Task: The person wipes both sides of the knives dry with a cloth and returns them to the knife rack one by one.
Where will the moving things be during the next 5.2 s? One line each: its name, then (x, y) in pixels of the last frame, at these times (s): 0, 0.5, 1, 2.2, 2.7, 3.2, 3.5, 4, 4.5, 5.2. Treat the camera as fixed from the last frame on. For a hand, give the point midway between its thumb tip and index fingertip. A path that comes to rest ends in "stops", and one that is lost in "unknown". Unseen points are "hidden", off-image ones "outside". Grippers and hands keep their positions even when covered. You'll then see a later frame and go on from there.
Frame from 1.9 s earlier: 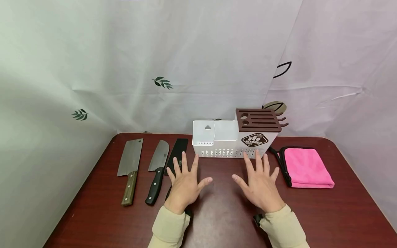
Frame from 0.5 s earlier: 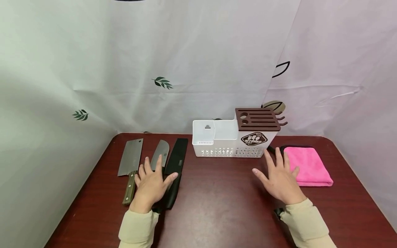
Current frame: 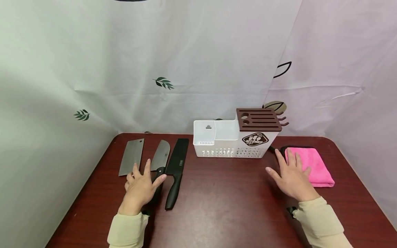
cleaver with olive wooden handle: (131, 165) (131, 165) (131, 165) (131, 165) (133, 165) (133, 163) (133, 162) (134, 161) (134, 159) (139, 158)
pink cloth with black trim: (307, 166) (307, 166) (307, 166) hidden (303, 166) (303, 166) (301, 166) (300, 166) (300, 164) (300, 161)
left hand: (151, 170) (137, 171) (129, 174) (127, 182) (127, 190) (130, 191) (129, 187) (129, 183) (129, 181) (132, 183)
right hand: (271, 159) (286, 157) (292, 156) unknown

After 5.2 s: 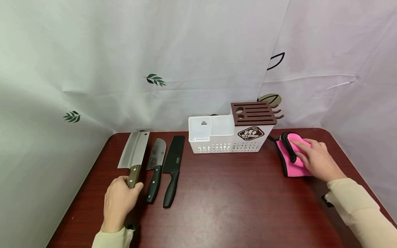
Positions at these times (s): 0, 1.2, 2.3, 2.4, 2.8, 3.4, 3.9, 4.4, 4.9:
cleaver with olive wooden handle: (133, 158) (145, 156) (155, 153) (156, 152) (162, 152) (170, 154) (178, 155) (183, 155) (185, 157)
pink cloth with black trim: (296, 154) (295, 155) (269, 161) (266, 161) (249, 158) (222, 156) (208, 156) (195, 156) (189, 160)
left hand: (128, 184) (136, 184) (145, 183) (146, 183) (151, 184) (159, 187) (165, 188) (170, 190) (172, 191)
right hand: (296, 149) (297, 152) (269, 158) (265, 157) (247, 153) (219, 155) (204, 154) (192, 156) (182, 162)

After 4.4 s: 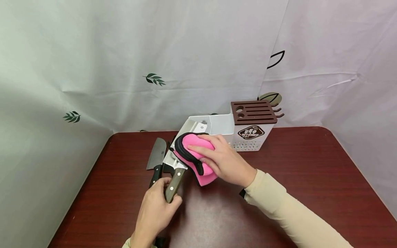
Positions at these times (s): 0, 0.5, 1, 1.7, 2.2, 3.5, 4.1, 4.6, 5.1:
pink cloth with black trim: (195, 156) (189, 160) (187, 160) (193, 154) (197, 145) (201, 150) (193, 157) (194, 149) (202, 139)
right hand: (192, 155) (182, 162) (180, 164) (185, 154) (190, 141) (194, 147) (183, 156) (184, 144) (194, 131)

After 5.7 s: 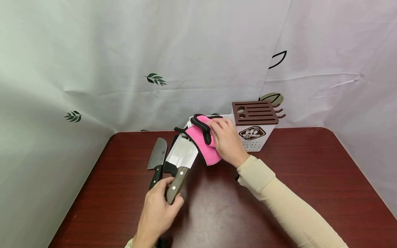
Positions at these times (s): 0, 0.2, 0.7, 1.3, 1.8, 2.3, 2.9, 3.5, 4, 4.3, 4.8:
cleaver with olive wooden handle: (185, 152) (185, 151) (182, 148) (180, 143) (184, 142) (185, 144) (186, 145) stops
pink cloth with black trim: (207, 138) (207, 139) (203, 144) (198, 149) (198, 151) (195, 153) (192, 156) (192, 151) (193, 138) (196, 131) (200, 136)
left hand: (174, 190) (174, 189) (173, 186) (172, 185) (178, 183) (181, 187) (180, 191) stops
right hand: (206, 126) (209, 126) (207, 135) (201, 143) (201, 144) (197, 147) (192, 149) (191, 143) (193, 128) (198, 121) (201, 126)

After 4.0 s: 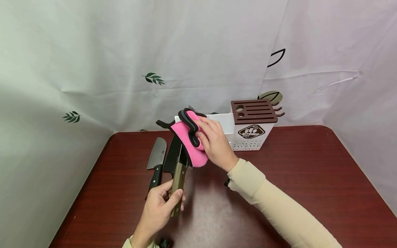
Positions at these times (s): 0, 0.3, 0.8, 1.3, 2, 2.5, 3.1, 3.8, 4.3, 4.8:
cleaver with olive wooden handle: (187, 147) (188, 148) (187, 146) (185, 144) (183, 142) (186, 145) (189, 149) (191, 147) (189, 144) (185, 139)
pink cloth with black trim: (192, 137) (195, 131) (199, 136) (197, 144) (193, 157) (188, 152) (195, 136) (202, 133) (200, 143) (197, 153)
right hand: (192, 127) (197, 120) (200, 125) (197, 133) (190, 147) (188, 143) (197, 126) (204, 122) (201, 133) (198, 143)

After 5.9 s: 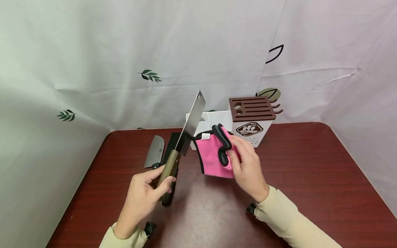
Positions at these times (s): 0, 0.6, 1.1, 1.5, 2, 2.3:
cleaver with olive wooden handle: (189, 129) (181, 113) (182, 102) (185, 97) (188, 93) (194, 87)
pink cloth with black trim: (217, 152) (243, 150) (255, 150) (261, 151) (258, 153) (257, 154)
left hand: (169, 173) (157, 150) (149, 133) (147, 117) (151, 95) (157, 80)
right hand: (225, 146) (253, 144) (269, 144) (275, 146) (270, 148) (268, 149)

